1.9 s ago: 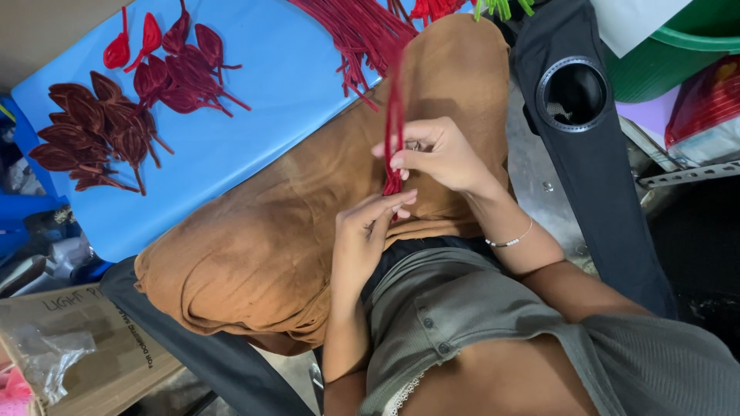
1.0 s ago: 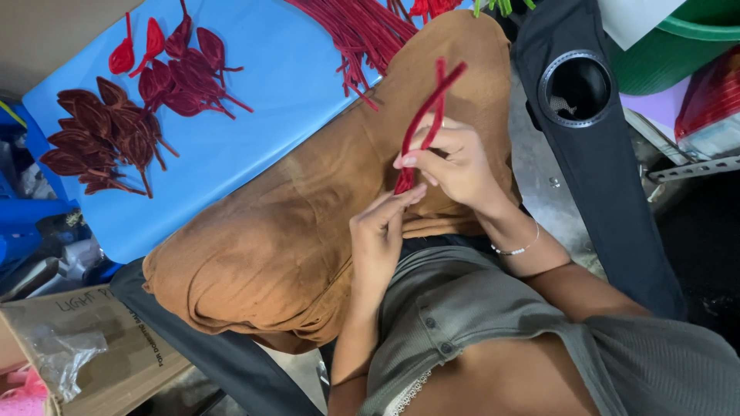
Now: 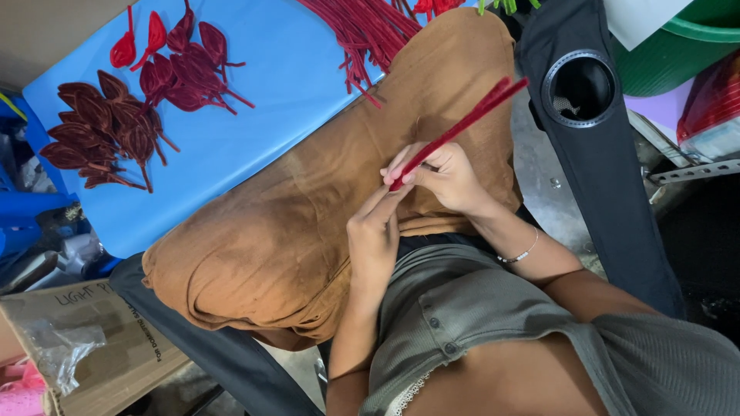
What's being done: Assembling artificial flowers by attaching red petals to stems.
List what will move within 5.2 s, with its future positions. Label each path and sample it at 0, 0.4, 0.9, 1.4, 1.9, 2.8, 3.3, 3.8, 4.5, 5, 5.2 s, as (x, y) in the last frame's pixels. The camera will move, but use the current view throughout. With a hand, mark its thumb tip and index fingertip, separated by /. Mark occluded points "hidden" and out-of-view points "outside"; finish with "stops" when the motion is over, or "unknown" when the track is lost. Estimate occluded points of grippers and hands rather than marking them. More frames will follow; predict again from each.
bundle of dark red pipe cleaners: (400, 179) (396, 177) (391, 176) (393, 173) (389, 175) (400, 171) (400, 167) (402, 182) (376, 195) (396, 210) (378, 192)
left hand: (391, 198)/(413, 183) (394, 197)/(414, 186) (391, 195)/(409, 185) (391, 198)/(411, 187) (395, 183)/(390, 179) (404, 176)/(397, 178) (405, 174)/(403, 174) (402, 185)/(400, 178) (376, 181)/(379, 176) (401, 214)/(393, 191) (390, 194)/(372, 181)
right hand: (396, 179)/(390, 175) (394, 169)/(389, 172) (390, 165)/(387, 169) (387, 166)/(384, 164) (385, 172)/(390, 176) (392, 170)/(398, 176) (395, 166)/(400, 174) (426, 116)/(420, 113) (367, 174)/(377, 167) (397, 234)/(407, 218) (392, 199)/(401, 188)

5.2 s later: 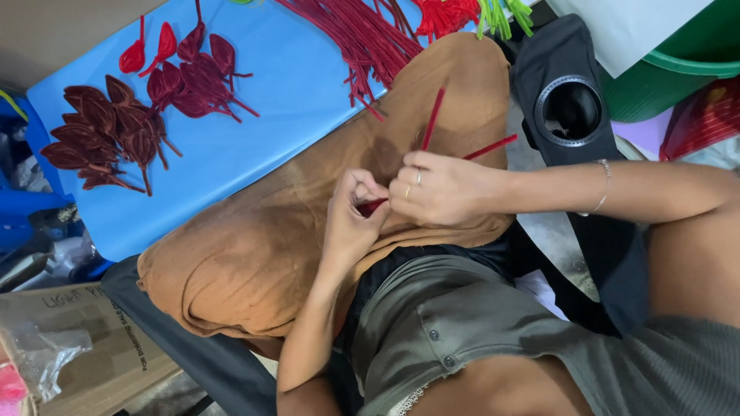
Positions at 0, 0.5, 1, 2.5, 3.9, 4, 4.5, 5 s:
bundle of dark red pipe cleaners: (382, 202) (406, 182) (383, 192) (417, 213) (409, 165) (388, 191) (389, 196) (389, 188)
left hand: (392, 205)/(376, 192) (397, 186)/(394, 191) (380, 185)/(368, 168) (399, 199)/(405, 202) (364, 177)/(351, 166) (357, 177)/(333, 161) (359, 183)/(331, 157) (377, 192)/(372, 182)
right hand: (396, 209)/(404, 200) (403, 181)/(407, 187) (475, 226)/(493, 242) (410, 209)/(402, 209) (409, 176)/(422, 191) (395, 203)/(412, 215) (394, 209)/(396, 227) (394, 197)/(409, 220)

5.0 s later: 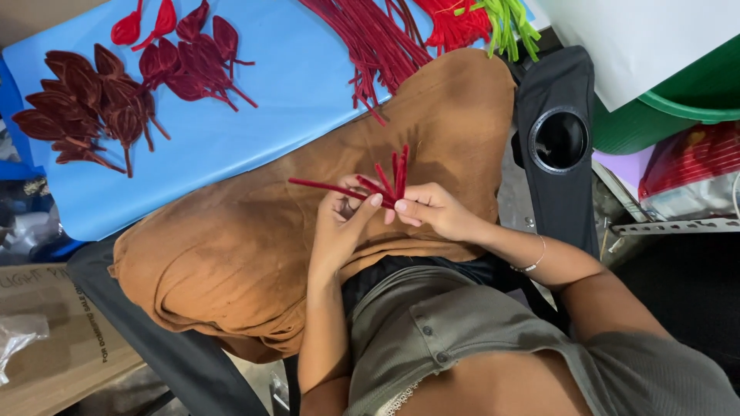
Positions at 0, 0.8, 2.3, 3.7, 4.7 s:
bundle of dark red pipe cleaners: (386, 194) (395, 187) (397, 193) (392, 192) (392, 177)
left hand: (373, 197)/(370, 186) (374, 185)/(377, 178) (383, 185)/(386, 180) (382, 180)/(376, 173) (387, 188)/(397, 176)
right hand: (392, 204)/(404, 229) (403, 187)/(411, 214) (398, 200)/(404, 199) (389, 204)/(391, 200) (394, 194)/(391, 192)

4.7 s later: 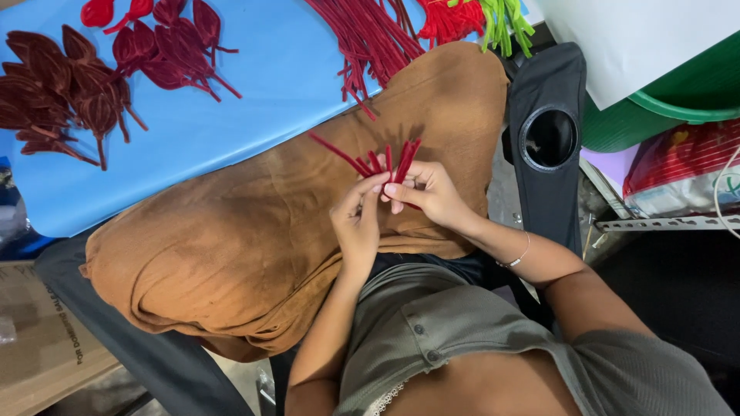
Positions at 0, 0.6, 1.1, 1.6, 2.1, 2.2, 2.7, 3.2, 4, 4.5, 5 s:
bundle of dark red pipe cleaners: (384, 172) (377, 178) (386, 182) (387, 177) (392, 178) (394, 178) (388, 175) (395, 180) (396, 181) (401, 192) (368, 176)
left hand: (379, 183)/(389, 171) (373, 188)/(375, 165) (390, 190)/(394, 165) (388, 185)/(395, 168) (402, 195)/(416, 188) (409, 200)/(417, 188) (398, 197)/(398, 178) (407, 195)/(415, 179) (408, 207)/(414, 195) (414, 209)/(424, 192) (385, 189)/(381, 147)
right hand: (386, 189)/(383, 188) (387, 182)/(384, 179) (402, 171)/(404, 160) (408, 164)/(408, 157) (402, 175)/(403, 172) (402, 173)/(404, 165) (410, 165)/(409, 149) (412, 165)/(413, 160) (412, 169)/(409, 147) (408, 180)/(399, 168) (413, 195)/(389, 173)

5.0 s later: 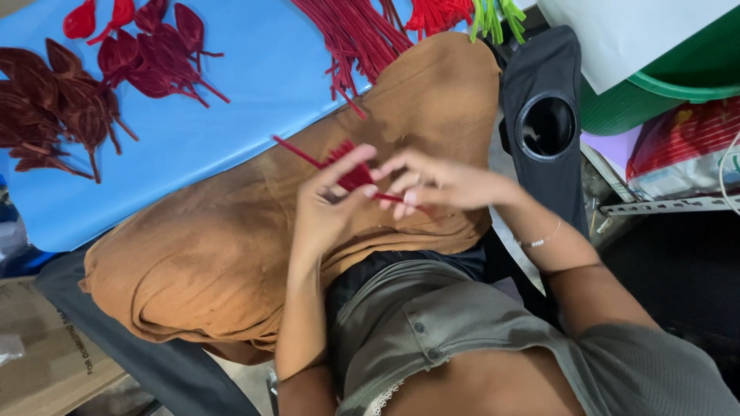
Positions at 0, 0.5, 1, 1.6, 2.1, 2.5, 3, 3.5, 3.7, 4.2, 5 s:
bundle of dark red pipe cleaners: (356, 177) (356, 192) (397, 214) (356, 153) (371, 161) (373, 170) (370, 178) (369, 171) (366, 175) (417, 232) (418, 222)
left hand: (374, 189)/(368, 147) (376, 209)/(377, 165) (402, 236)/(417, 206) (356, 160)/(360, 124) (374, 162)/(385, 130) (379, 175)/(380, 137) (375, 179)/(385, 147) (380, 180)/(396, 153) (390, 193)/(400, 173) (431, 259)/(453, 234) (420, 253)/(446, 221)
right hand: (403, 195)/(378, 172) (401, 177)/(401, 174) (418, 173)/(416, 159) (375, 187)/(377, 148) (380, 178)/(383, 149) (387, 173)/(381, 191) (375, 200)/(373, 210) (377, 191)/(376, 204) (398, 175)/(388, 168) (443, 232)/(393, 210) (411, 182)/(402, 195)

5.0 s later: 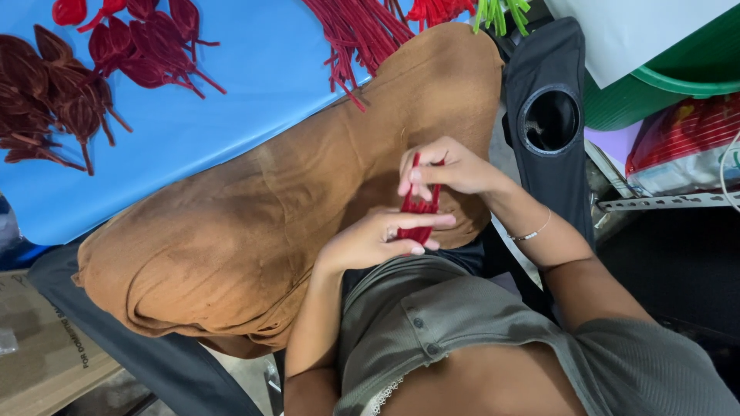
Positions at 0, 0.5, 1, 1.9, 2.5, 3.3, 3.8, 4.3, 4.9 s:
bundle of dark red pipe cleaners: (417, 217) (409, 221) (405, 225) (392, 210) (411, 234) (388, 171) (381, 182) (383, 177) (385, 173)
left hand: (418, 249)/(446, 217) (418, 242)/(442, 210) (409, 250)/(435, 223) (409, 231)/(431, 201) (415, 260)/(445, 236) (367, 187)/(376, 165) (393, 191)/(386, 171) (393, 174)/(395, 167) (398, 173)/(392, 158)
right hand: (410, 177)/(401, 190) (448, 215)/(394, 191) (424, 222)/(413, 209) (405, 191)/(397, 173) (426, 228)/(400, 215) (402, 163)/(401, 153) (393, 176)/(392, 171) (396, 169)/(395, 166) (403, 162)/(400, 148)

